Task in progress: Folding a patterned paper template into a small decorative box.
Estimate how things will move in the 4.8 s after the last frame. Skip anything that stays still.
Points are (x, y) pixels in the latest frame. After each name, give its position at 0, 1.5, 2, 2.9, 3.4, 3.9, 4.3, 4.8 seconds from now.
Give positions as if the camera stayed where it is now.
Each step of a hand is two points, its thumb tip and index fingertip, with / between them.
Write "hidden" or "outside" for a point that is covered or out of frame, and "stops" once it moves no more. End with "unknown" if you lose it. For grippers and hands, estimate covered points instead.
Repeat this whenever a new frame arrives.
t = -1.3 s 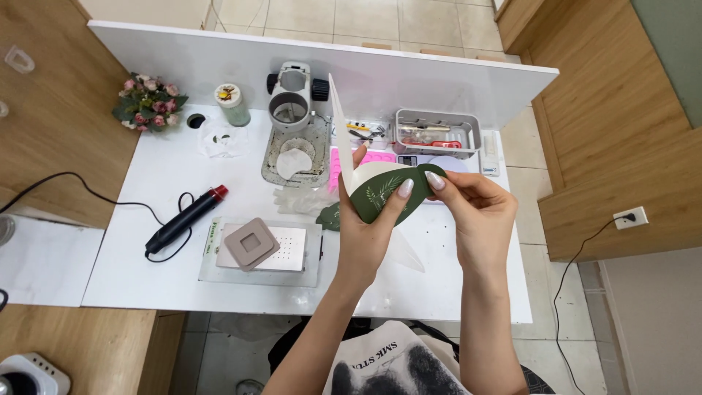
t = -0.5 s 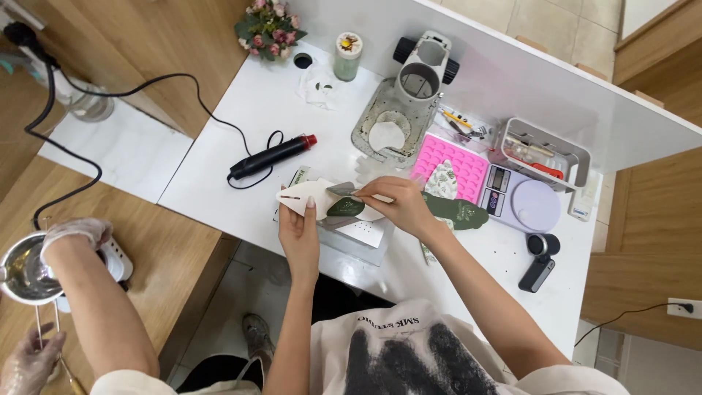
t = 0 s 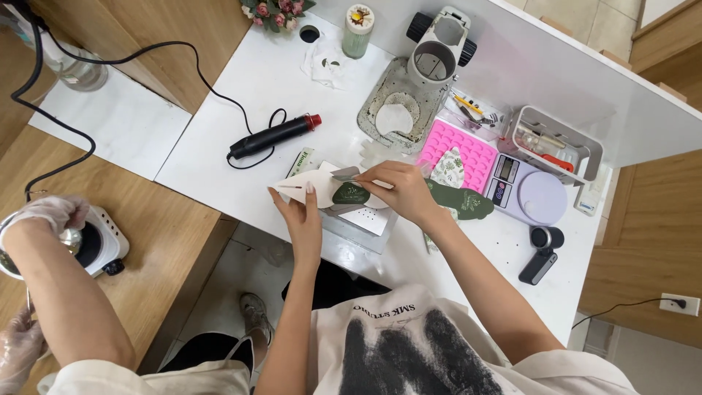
green and white leaf-patterned paper box template: (342, 191) (356, 191) (362, 188) (364, 185) (366, 186) (366, 184) (357, 186) (366, 187)
left hand: (311, 191)/(274, 179) (364, 207)/(344, 175) (359, 187)/(360, 184) (360, 185)/(360, 183) (360, 185)/(361, 182) (360, 185)/(361, 182) (311, 189)/(279, 178) (349, 190)/(345, 168)
right hand: (362, 185)/(360, 179) (378, 189)/(375, 181) (377, 190)/(373, 181) (377, 185)/(373, 176) stops

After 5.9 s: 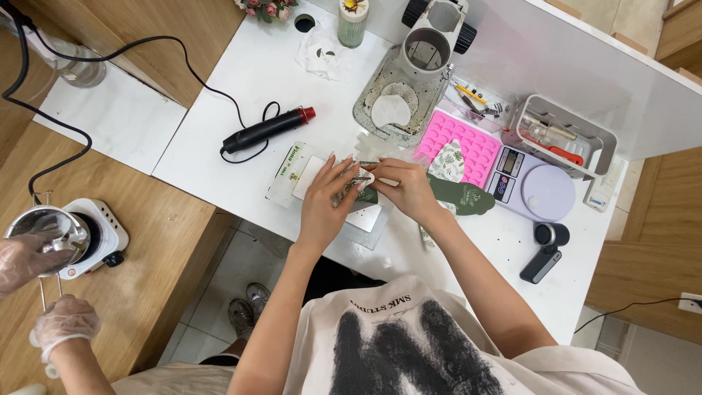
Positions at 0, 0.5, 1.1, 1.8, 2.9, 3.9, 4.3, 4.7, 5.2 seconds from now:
left hand: (359, 187)/(358, 166) (361, 188)/(359, 168) (361, 191)/(361, 171) (364, 188)/(365, 179) (364, 184)/(370, 175) (375, 193)/(364, 160) (368, 178)/(356, 148) (360, 171)/(340, 136) (382, 221)/(350, 197)
right hand: (372, 186)/(367, 171) (373, 182)/(372, 172) (379, 185)/(381, 169) (380, 186)/(389, 169) (380, 176)/(379, 187) (405, 180)/(415, 174) (421, 186)/(426, 174) (406, 206)/(406, 194) (359, 227)/(361, 220)

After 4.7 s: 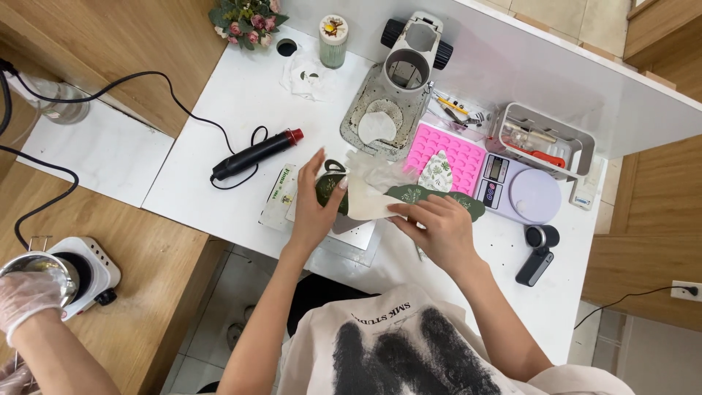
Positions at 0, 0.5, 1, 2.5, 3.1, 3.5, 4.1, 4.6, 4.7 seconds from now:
left hand: (347, 186)/(326, 153) (371, 234)/(339, 212) (324, 223)/(298, 181) (326, 200)/(320, 175) (327, 205)/(320, 182) (327, 207)/(320, 184) (331, 206)/(324, 184) stops
right hand: (393, 218)/(393, 207) (349, 242)/(351, 235) (369, 192)/(360, 171) (360, 202)/(356, 191) stops

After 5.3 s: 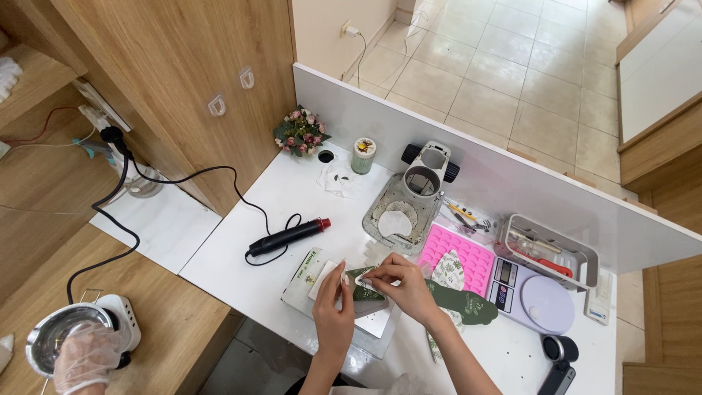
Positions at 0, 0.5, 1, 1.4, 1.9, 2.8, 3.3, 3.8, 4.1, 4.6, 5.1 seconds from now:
left hand: (346, 282)/(344, 263) (345, 283)/(343, 264) (333, 283)/(321, 256) (342, 282)/(340, 256) (356, 285)/(356, 261) (355, 289)/(354, 266) (345, 287)/(346, 261) (360, 290)/(360, 268) (361, 290)/(362, 267) (361, 289)/(360, 266) (356, 290)/(355, 267)
right hand: (371, 282)/(366, 276) (370, 282)/(366, 275) (369, 280)/(365, 272) (368, 279)/(364, 270) (369, 280)/(367, 273) (368, 283)/(365, 275) (368, 282)/(365, 274) (371, 281)/(371, 275) (374, 282)/(376, 269) (380, 278)/(381, 269) (374, 281)/(373, 274)

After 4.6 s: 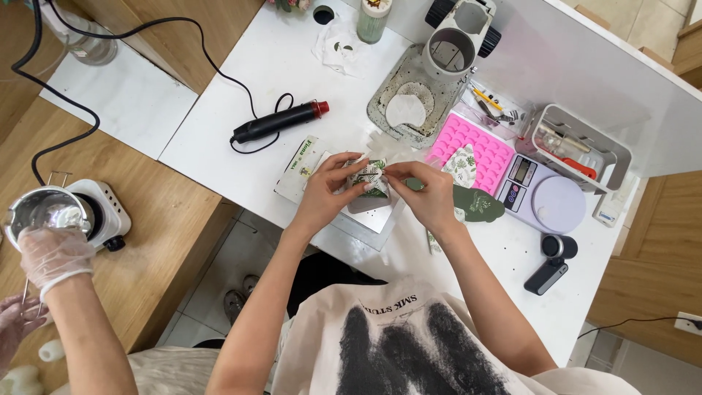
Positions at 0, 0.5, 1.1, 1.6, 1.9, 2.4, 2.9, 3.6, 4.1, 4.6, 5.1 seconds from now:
green and white leaf-patterned paper box template: (369, 181) (367, 182) (366, 183) (364, 183) (366, 182) (371, 183) (379, 188) (376, 186) (378, 183) (378, 182) (418, 131)
left hand: (368, 188)/(368, 161) (362, 188)/(362, 163) (362, 191)/(362, 164) (367, 192)/(366, 164) (368, 193)/(368, 166) (375, 194)/(375, 167) (383, 182)/(375, 170) (367, 184)/(373, 182) (367, 185)/(378, 180) (373, 179)/(372, 176) (420, 72)/(409, 96)
right hand: (390, 176)/(392, 166) (383, 179)/(383, 172) (380, 183)/(381, 174) (381, 182)/(381, 175) (388, 181)/(386, 166) (389, 178)/(392, 180) (395, 179)/(394, 186) (391, 174)/(392, 181) (392, 176)/(390, 176) (391, 176)/(395, 179) (450, 169)/(465, 111)

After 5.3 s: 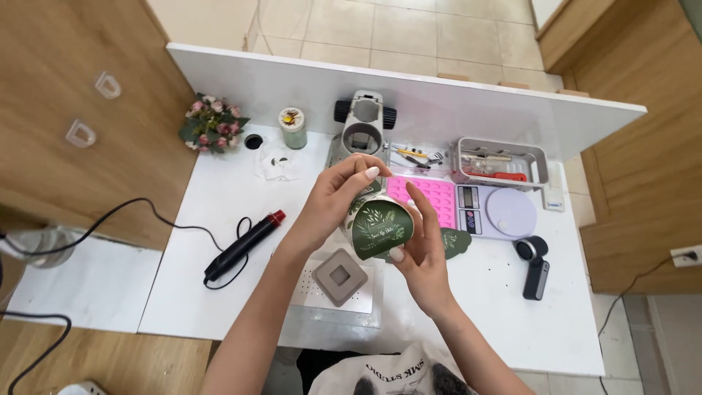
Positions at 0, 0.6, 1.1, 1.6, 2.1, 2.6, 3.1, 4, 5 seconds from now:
green and white leaf-patterned paper box template: (380, 224) (540, 286) (696, 367) outside outside outside outside outside outside
left hand: (369, 170)/(356, 193) (513, 326)/(548, 254) (673, 343)/outside outside outside outside outside outside outside
right hand: (384, 252)/(411, 185) (518, 305)/(562, 277) (633, 374)/outside outside outside outside outside outside outside

